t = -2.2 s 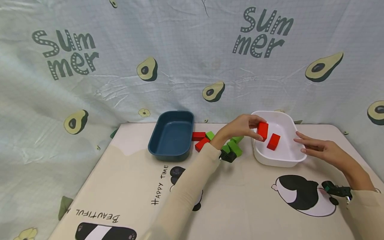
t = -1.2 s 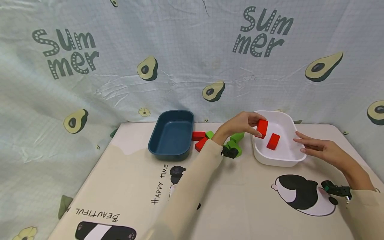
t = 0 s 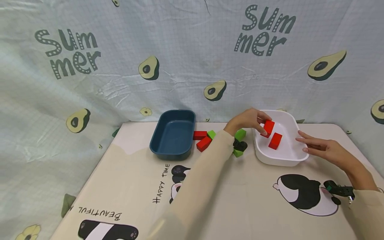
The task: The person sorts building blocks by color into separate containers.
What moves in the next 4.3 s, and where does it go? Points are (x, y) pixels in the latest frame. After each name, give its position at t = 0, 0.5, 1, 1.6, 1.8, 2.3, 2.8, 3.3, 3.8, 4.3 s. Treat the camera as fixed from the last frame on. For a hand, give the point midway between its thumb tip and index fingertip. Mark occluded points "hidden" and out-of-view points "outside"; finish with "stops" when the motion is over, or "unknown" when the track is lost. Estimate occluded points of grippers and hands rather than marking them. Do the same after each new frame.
red block: (268, 129) (268, 130) (271, 131) (269, 137) stops
red block: (204, 143) (204, 143) (204, 143) (204, 143) (204, 143) (204, 143) (204, 143) (204, 143) (207, 147) (212, 153)
left hand: (267, 128) (267, 129) (270, 129) (268, 133) (269, 133) (258, 126) (219, 135) (205, 135) (203, 143) (210, 155)

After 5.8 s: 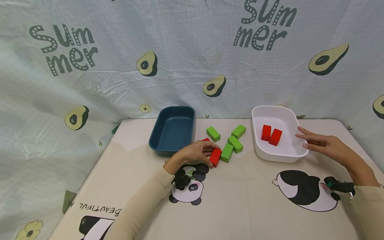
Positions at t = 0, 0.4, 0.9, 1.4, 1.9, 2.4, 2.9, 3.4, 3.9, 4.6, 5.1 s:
red block: (215, 157) (215, 158) (216, 158) (217, 155) (217, 151) (218, 149) (220, 147) (226, 144) (229, 143) (235, 140) (238, 140)
left hand: (214, 158) (214, 158) (214, 158) (214, 155) (216, 151) (216, 149) (218, 147) (224, 144) (226, 143) (233, 140) (237, 140)

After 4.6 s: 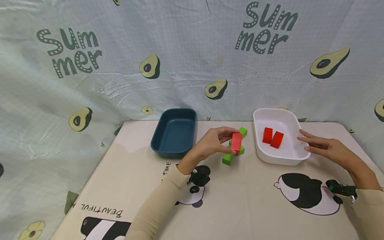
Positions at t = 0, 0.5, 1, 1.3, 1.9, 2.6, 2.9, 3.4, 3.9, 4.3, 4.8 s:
red block: (236, 142) (240, 143) (243, 141) (246, 141) (253, 141) (257, 141) (258, 141) (260, 140) (262, 139) (264, 140) (269, 144)
left hand: (234, 142) (238, 142) (242, 141) (245, 140) (251, 141) (256, 141) (257, 141) (259, 140) (261, 139) (263, 141) (267, 144)

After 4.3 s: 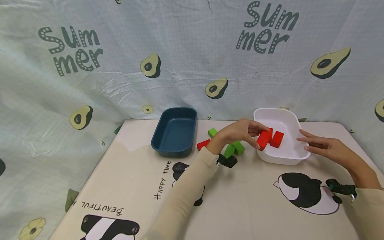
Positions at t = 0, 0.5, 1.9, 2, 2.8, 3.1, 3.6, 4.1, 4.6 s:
red block: (264, 139) (269, 143) (280, 146) stops
red block: (203, 145) (203, 145) (203, 145) (203, 145) (203, 145) (203, 145) (203, 145) (203, 145) (210, 150)
left hand: (263, 141) (267, 143) (281, 146) (281, 147) (286, 142) (274, 136) (235, 135) (208, 140) (206, 148)

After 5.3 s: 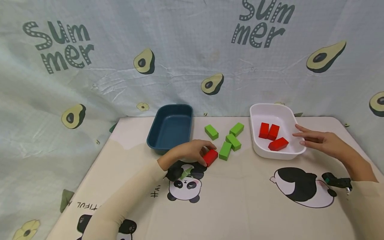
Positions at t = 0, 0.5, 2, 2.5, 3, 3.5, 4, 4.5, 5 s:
red block: (210, 157) (213, 158) (215, 156) (215, 156) (215, 155) (215, 152) (212, 148) (209, 145) (211, 143)
left hand: (209, 158) (212, 158) (213, 156) (213, 156) (213, 155) (214, 152) (212, 148) (209, 144) (210, 142)

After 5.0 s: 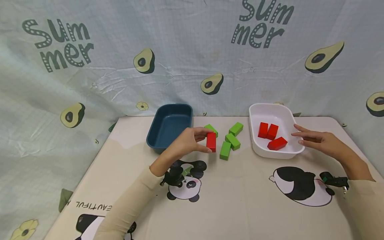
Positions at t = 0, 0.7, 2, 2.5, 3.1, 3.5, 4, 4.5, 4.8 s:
red block: (211, 142) (218, 140) (232, 137) (237, 137) (241, 135) (246, 135) (250, 137) (254, 137) (255, 137)
left hand: (210, 142) (216, 140) (231, 137) (236, 137) (240, 135) (245, 135) (249, 136) (253, 136) (255, 137)

